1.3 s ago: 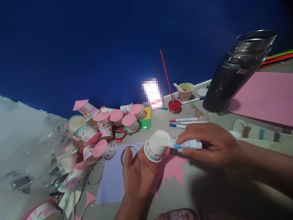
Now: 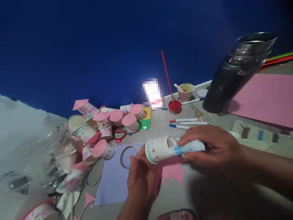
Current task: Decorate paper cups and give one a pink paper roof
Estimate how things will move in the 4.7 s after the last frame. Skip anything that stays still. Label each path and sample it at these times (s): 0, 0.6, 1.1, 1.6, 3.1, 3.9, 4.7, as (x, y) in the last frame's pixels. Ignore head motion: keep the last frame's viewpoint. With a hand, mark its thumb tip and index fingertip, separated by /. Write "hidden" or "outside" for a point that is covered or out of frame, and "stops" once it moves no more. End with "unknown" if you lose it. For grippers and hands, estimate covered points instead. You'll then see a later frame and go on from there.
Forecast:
decorated white paper cup: (159, 150) (163, 156) (158, 147) (165, 153) (144, 145) (137, 145) (140, 145)
white and blue glue tube: (188, 147) (188, 133) (186, 135) (185, 128) (187, 105) (184, 109) (184, 109)
pink paper cone roof: (163, 151) (163, 151) (163, 151) (163, 151) (163, 151) (163, 151) (161, 139)
left hand: (132, 153)/(152, 143) (133, 153)/(154, 145) (130, 145)/(154, 133) (136, 146)/(153, 138) (122, 144)/(131, 136) (113, 146)/(126, 134) (117, 146)/(129, 134)
right hand: (180, 149)/(178, 144) (183, 137)/(181, 137) (181, 138)/(178, 135) (181, 133)/(179, 127) (185, 111)/(187, 110) (160, 167)/(154, 147) (158, 143)/(154, 138)

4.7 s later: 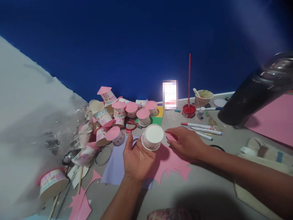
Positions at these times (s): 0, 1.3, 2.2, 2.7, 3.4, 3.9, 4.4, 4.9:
decorated white paper cup: (152, 137) (160, 142) (164, 144) (165, 142) (164, 143) (165, 143) (159, 151) (163, 132)
pink paper cone roof: (171, 138) (175, 138) (178, 135) (181, 131) (180, 133) (179, 132) (160, 138) (148, 132)
left hand: (132, 133)/(144, 125) (146, 135)/(152, 134) (148, 135)/(160, 131) (147, 137)/(160, 132) (149, 138)/(162, 130) (146, 136)/(164, 129) (142, 135)/(156, 130) (138, 132)/(140, 125)
right hand: (169, 140)/(165, 135) (175, 134)/(163, 124) (176, 131)/(164, 121) (176, 126)/(165, 121) (176, 132)/(164, 124) (177, 129)/(165, 119) (169, 146)/(165, 145) (171, 133)/(178, 143)

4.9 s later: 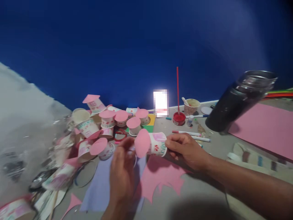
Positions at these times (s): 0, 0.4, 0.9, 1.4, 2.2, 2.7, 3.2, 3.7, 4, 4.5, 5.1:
decorated white paper cup: (157, 144) (156, 146) (159, 150) (160, 151) (159, 154) (158, 154) (159, 146) (159, 148) (159, 148) (159, 148) (169, 150)
pink paper cone roof: (142, 143) (144, 147) (148, 147) (149, 147) (148, 148) (148, 149) (148, 147) (149, 146) (149, 146) (147, 149) (156, 153)
left hand: (131, 145)/(134, 137) (140, 149)/(141, 138) (143, 147)/(144, 139) (143, 147)/(144, 138) (141, 148)/(145, 138) (140, 148)/(144, 139) (143, 148)/(144, 138) (144, 148)/(145, 139) (145, 148)/(145, 139) (142, 147)/(142, 139) (156, 163)/(150, 144)
right hand: (166, 146)/(174, 155) (166, 153)/(171, 166) (166, 161)/(166, 169) (168, 164)/(166, 170) (167, 170)/(168, 177) (166, 169)/(169, 175) (167, 151)/(169, 160) (166, 159)/(174, 167) (166, 160)/(174, 166) (166, 151)/(170, 158) (166, 139)/(168, 143)

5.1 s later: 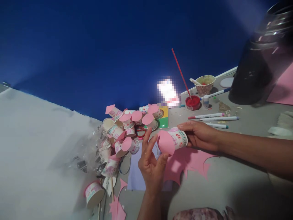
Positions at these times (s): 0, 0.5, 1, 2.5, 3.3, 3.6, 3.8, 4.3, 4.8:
decorated white paper cup: (178, 138) (181, 142) (184, 143) (167, 139) (171, 146) (174, 146) (173, 146) (173, 145) (173, 149)
pink paper cone roof: (166, 143) (169, 149) (172, 139) (176, 128) (175, 134) (181, 137) (181, 138) (180, 138) (177, 137)
left hand: (166, 152)/(156, 136) (174, 156)/(165, 140) (179, 157)/(159, 128) (162, 140)/(165, 137) (163, 140)/(167, 130) (167, 142)/(168, 136) (168, 141)/(169, 136) (167, 141)/(167, 137) (165, 141)/(170, 132)

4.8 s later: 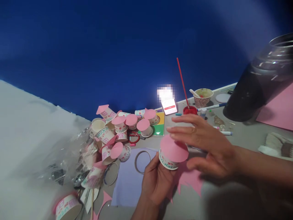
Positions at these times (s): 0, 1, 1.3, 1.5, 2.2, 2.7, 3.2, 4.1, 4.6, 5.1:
decorated white paper cup: (168, 160) (166, 158) (167, 158) (170, 159) (165, 152) (164, 155) (166, 149) (162, 150) (162, 145) (170, 145)
pink paper cone roof: (174, 148) (169, 146) (172, 146) (177, 149) (177, 145) (158, 142) (150, 144) (148, 153) (150, 149) (157, 137)
left hand: (161, 151)/(167, 141) (158, 149)/(164, 135) (159, 150)/(165, 137) (161, 151)/(167, 141) (157, 150)/(157, 141) (155, 151)/(163, 137) (158, 153)/(161, 149) (143, 154)/(144, 142) (133, 150)/(138, 140) (165, 160)/(158, 140)
right hand: (184, 166)/(169, 139) (180, 155)/(167, 127) (176, 156)/(164, 130) (176, 161)/(164, 134) (179, 138)/(170, 126) (171, 148)/(176, 155) (173, 145)/(180, 151) (178, 156)/(182, 167) (175, 147)/(178, 156) (173, 138)/(176, 143)

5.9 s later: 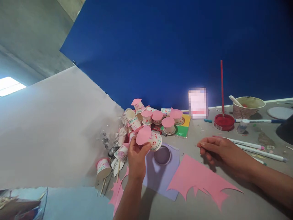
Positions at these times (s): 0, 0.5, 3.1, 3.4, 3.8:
pink paper cone roof: (144, 135) (155, 132) (157, 135) stops
plain white paper cup: hidden hidden (91, 124) (36, 114) (182, 147)
clear plastic cup sleeve: (110, 133) (110, 133) (98, 125) (95, 120) (95, 120)
left hand: (151, 142)/(144, 134) (161, 137)/(154, 131) (87, 128)/(89, 130) (51, 124)/(50, 124) (175, 146)/(173, 147)
right hand: (196, 143)/(200, 151) (196, 142)/(201, 152) (201, 162)/(205, 169) (199, 157)/(205, 161) (203, 158)/(193, 140)

